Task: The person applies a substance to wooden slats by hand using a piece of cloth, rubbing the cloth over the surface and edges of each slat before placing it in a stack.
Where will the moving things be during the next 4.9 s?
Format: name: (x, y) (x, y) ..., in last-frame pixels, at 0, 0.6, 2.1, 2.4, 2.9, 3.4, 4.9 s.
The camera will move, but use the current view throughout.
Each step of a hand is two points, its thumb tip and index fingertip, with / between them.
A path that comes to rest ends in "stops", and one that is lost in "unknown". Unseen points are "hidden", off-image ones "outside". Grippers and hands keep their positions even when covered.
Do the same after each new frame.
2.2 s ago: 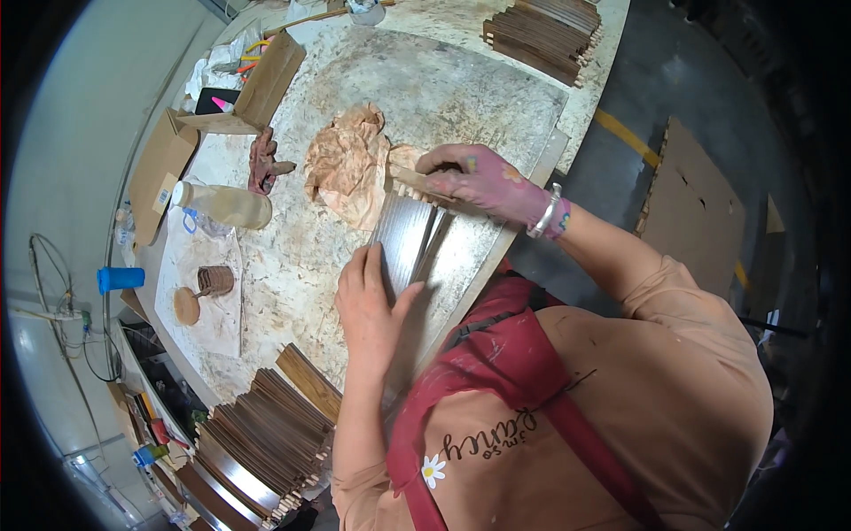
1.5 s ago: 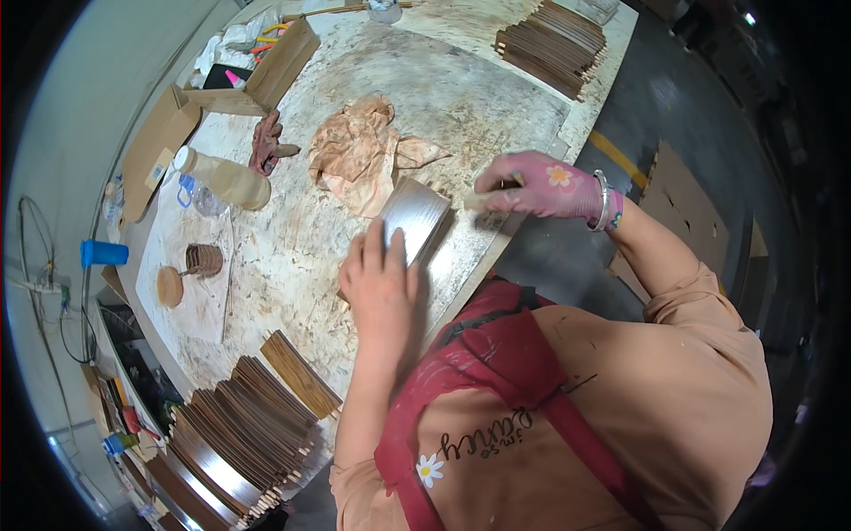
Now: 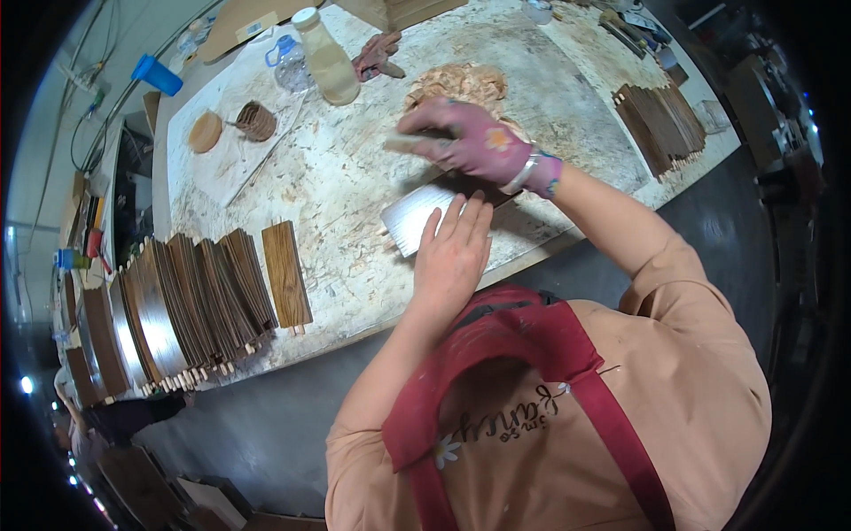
small flat tan rubbing pad: (410, 145) (525, 115) (510, 163) (483, 207) (545, 175) hidden (500, 139)
glossy brown wooden slat: (419, 212) (481, 184) (286, 260) (286, 260) (286, 260) (286, 260) hidden
glossy brown wooden slat: hidden hidden (457, 198) (451, 199) (458, 200) (474, 175) (281, 270)
left hand: (483, 240)/(485, 205) (461, 223)/(447, 174) (446, 210)/(444, 171) (444, 195)/(439, 161) (448, 197)/(442, 159) (500, 253)/(489, 213) (452, 229)/(452, 179)
right hand: (418, 150)/(403, 129) (530, 113)/(519, 102) (514, 168)/(516, 156) (492, 235)/(488, 203) (545, 194)/(543, 170) (426, 251)/(410, 247) (502, 141)/(506, 138)

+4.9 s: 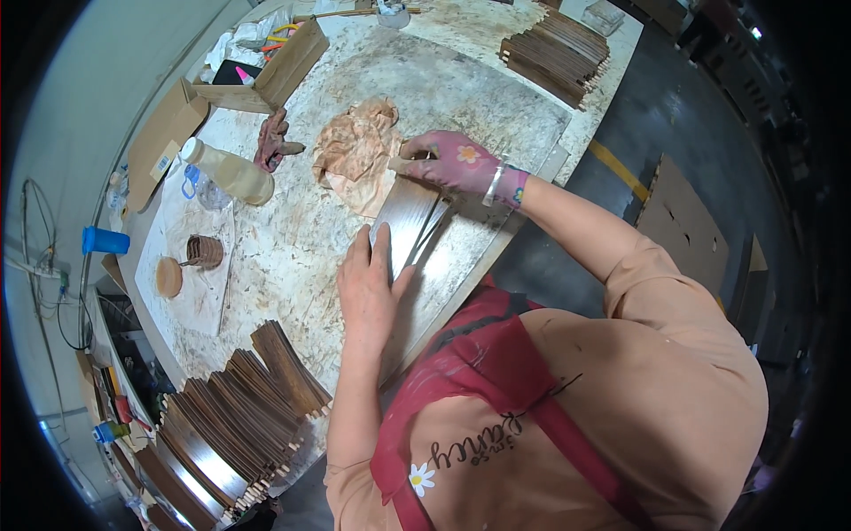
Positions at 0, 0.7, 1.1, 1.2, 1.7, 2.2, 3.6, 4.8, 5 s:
small flat tan rubbing pad: (404, 166) (335, 277) hidden hidden hidden hidden hidden hidden hidden
glossy golden-brown wooden slat: (403, 226) (398, 198) (383, 244) (375, 254) (376, 276) (391, 230) (279, 372) stops
glossy brown wooden slat: hidden hidden hidden hidden hidden hidden (401, 236) (402, 201) (379, 276)
left hand: (405, 268)/(380, 226) (445, 277)/(426, 250) (448, 268)/(425, 236) (451, 267)/(427, 237) (456, 264)/(435, 251) (423, 256)/(392, 231) (389, 247)/(371, 214) (462, 252)/(429, 221) (455, 254)/(419, 219)
right hand: (406, 169)/(410, 161) (348, 279)/(342, 264) (403, 172)/(398, 165) (395, 203)/(374, 208) (343, 268)/(321, 272) (379, 133)/(372, 121) (463, 229)/(450, 205) (361, 309)/(351, 294) (332, 266)/(319, 258)

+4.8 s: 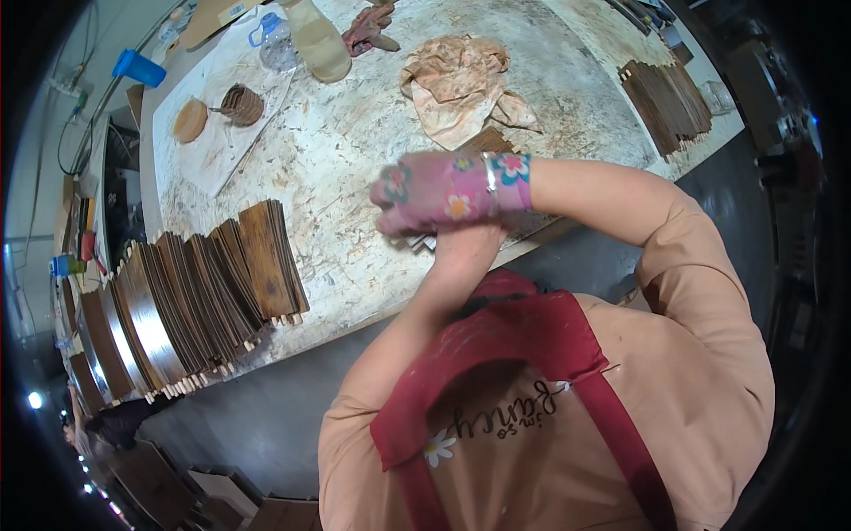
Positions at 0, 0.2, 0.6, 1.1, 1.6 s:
small flat tan rubbing pad: hidden hidden (478, 124) (453, 146) (455, 140)
glossy brown wooden slat: (479, 146) (421, 206) (439, 186) (434, 200) (432, 197)
left hand: (511, 223)/(496, 178) (505, 222)/(490, 171) (450, 242)/(441, 204) (386, 201)/(398, 200) (386, 209)/(379, 186)
right hand: (397, 229)/(390, 209) (387, 172)/(375, 157) (494, 129)/(471, 108) (460, 139)/(447, 126) (468, 131)/(456, 119)

